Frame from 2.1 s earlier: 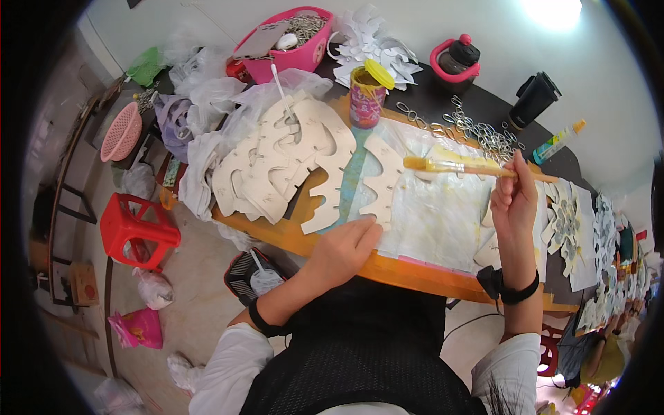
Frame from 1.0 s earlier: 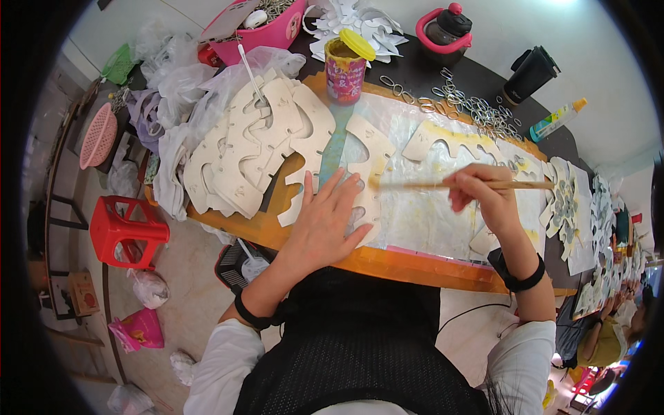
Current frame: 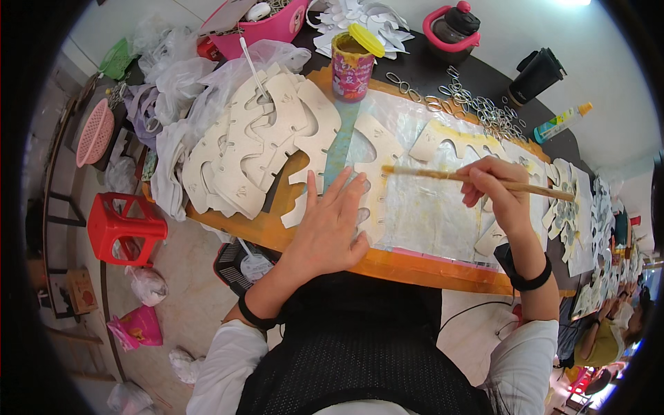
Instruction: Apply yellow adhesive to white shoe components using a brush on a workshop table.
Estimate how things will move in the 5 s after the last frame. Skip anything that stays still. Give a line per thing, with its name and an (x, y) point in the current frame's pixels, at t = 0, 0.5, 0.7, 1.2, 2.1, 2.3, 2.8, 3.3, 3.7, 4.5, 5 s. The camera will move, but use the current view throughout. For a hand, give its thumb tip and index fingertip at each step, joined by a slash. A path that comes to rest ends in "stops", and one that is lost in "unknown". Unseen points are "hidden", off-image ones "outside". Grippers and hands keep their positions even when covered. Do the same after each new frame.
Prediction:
long wooden glue brush: (479, 181) (486, 162) (506, 82) (389, 28) (475, 158) (468, 187) (465, 199) (479, 196) (484, 200) (475, 189) (467, 199)
right hand: (472, 178)/(461, 184) (503, 150)/(501, 157) (485, 65)/(489, 73) (352, 41)/(366, 34) (498, 149)/(486, 146) (486, 171)/(472, 172) (481, 193)/(465, 193) (497, 184)/(482, 184) (510, 184)/(490, 191) (493, 179)/(474, 188) (491, 183)/(471, 193)

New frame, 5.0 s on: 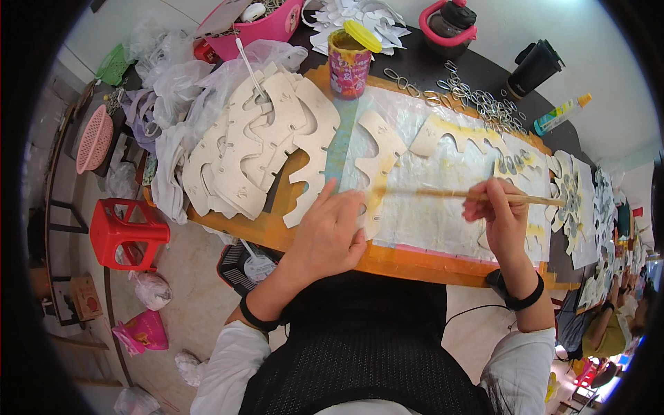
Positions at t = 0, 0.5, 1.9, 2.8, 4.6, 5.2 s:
long wooden glue brush: (470, 195) (469, 214) (473, 223) (483, 188) (490, 28) (465, 56)
left hand: (359, 228)/(363, 196) (351, 235)/(359, 199) (347, 240)/(358, 202) (349, 239)/(359, 199) (365, 243)/(360, 212) (365, 240)/(362, 207)
right hand: (494, 178)/(474, 189) (484, 190)/(467, 208) (482, 202)/(468, 217) (495, 169)/(478, 184) (527, 40)/(509, 40) (472, 33)/(462, 49)

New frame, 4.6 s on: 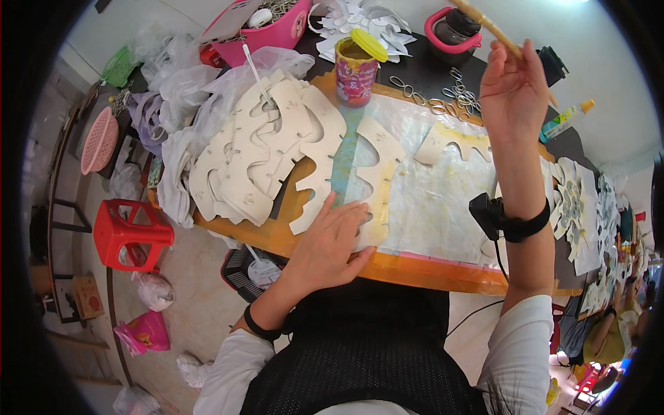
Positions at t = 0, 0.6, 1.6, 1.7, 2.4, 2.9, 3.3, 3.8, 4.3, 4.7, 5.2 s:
long wooden glue brush: (496, 33) (471, 60) (430, 56) (412, 45) (483, 123) (486, 156) (471, 168) (468, 178) (474, 155) (475, 159) (478, 163)
left hand: (370, 245)/(367, 214) (371, 242)/(368, 209) (372, 240)/(369, 210) (373, 240)/(369, 209) (372, 237)/(370, 213) (373, 248)/(370, 223) (362, 204)/(364, 181) stops
right hand: (532, 44)/(514, 45) (478, 38)/(468, 53) (381, 39)/(401, 50) (374, 36)/(392, 44) (533, 99)/(523, 110) (515, 153)/(503, 147) (479, 160)/(467, 158) (478, 164)/(466, 164) (485, 149)/(469, 146) (477, 151)/(467, 151) (482, 154)/(472, 155)

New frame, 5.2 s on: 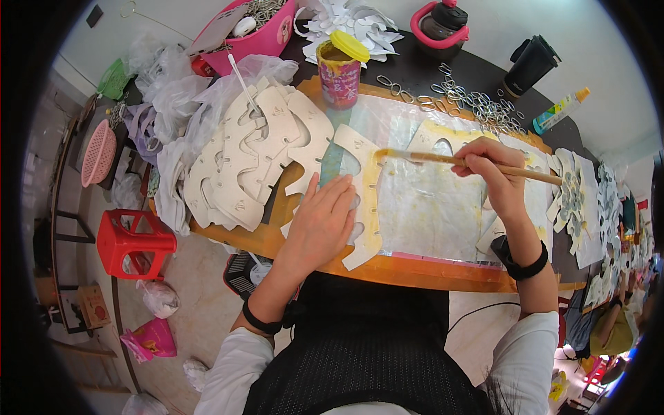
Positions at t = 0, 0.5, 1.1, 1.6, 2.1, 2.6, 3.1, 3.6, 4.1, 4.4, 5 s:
long wooden glue brush: (469, 163) (474, 165) (478, 164) (472, 169) (475, 168) (469, 178) (466, 207) (471, 233) (531, 213) (557, 228) (537, 236)
white scalloped shoe piece: hidden hidden (369, 193) (368, 193) (367, 193) (367, 193) (367, 193) (367, 193) (359, 191) (349, 185) (406, 172)
right hand: (473, 153)/(463, 155) (476, 156)/(465, 159) (474, 154)/(465, 156) (477, 157)/(463, 159) (478, 156)/(466, 158) (481, 159)/(465, 162) (479, 192)/(464, 198) (475, 221)/(464, 227) (565, 240)/(553, 216) (576, 257)/(569, 232) (556, 261)/(544, 237)

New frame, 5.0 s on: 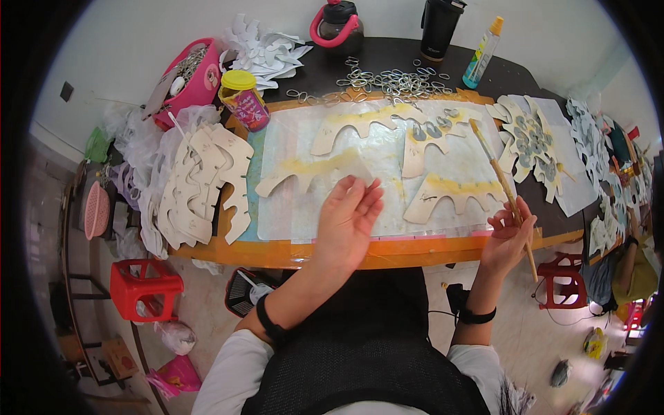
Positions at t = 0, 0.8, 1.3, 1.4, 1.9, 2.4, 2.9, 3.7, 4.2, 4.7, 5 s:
long wooden glue brush: (508, 195) (461, 148) (325, 45) (327, 43) (298, 40) (300, 51) (370, 125) (368, 168) (366, 181) (364, 182) (365, 203)
white scalloped shoe piece: (238, 183) (244, 186) (257, 183) (258, 186) (266, 186) (267, 187) (266, 188) (271, 201) stops
left hand: (360, 182)/(360, 177) (263, 232)/(254, 215) (281, 228)/(278, 220) (288, 232)/(286, 223) (310, 237)/(304, 227) (312, 240)/(304, 229) (310, 241)/(304, 229) (296, 240)/(290, 226) (299, 240)/(290, 231) (299, 241)/(282, 215) (295, 247)/(281, 214)
right hand: (538, 217)/(519, 194) (507, 147)/(487, 131) (284, 59)/(287, 58) (295, 57)/(298, 58) (267, 47)/(270, 50) (267, 62)/(271, 63) (406, 75)/(390, 90) (365, 150)/(359, 164) (358, 164)/(355, 177) (367, 189)/(351, 188) (367, 195)/(354, 195)

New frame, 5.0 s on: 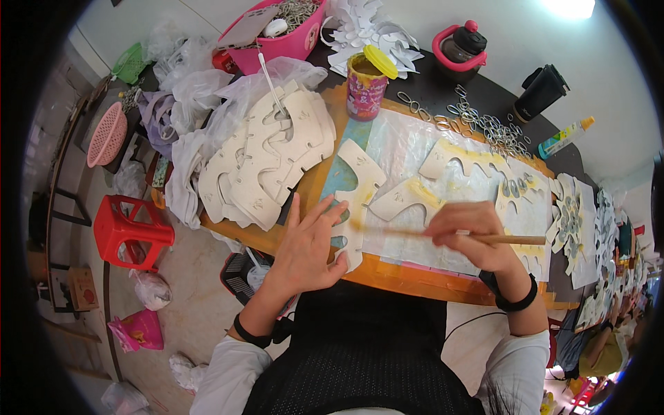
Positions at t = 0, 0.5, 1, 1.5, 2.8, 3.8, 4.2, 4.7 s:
long wooden glue brush: (448, 236) (456, 220) (452, 225) (485, 108) (452, 168) (449, 228) (450, 216) (455, 231)
right hand: (453, 229)/(440, 224) (457, 222)/(439, 222) (456, 232)/(438, 236) (494, 95)/(488, 102) (497, 125)/(488, 146) (448, 203)/(438, 224) (453, 197)/(442, 219) (457, 208)/(449, 226)

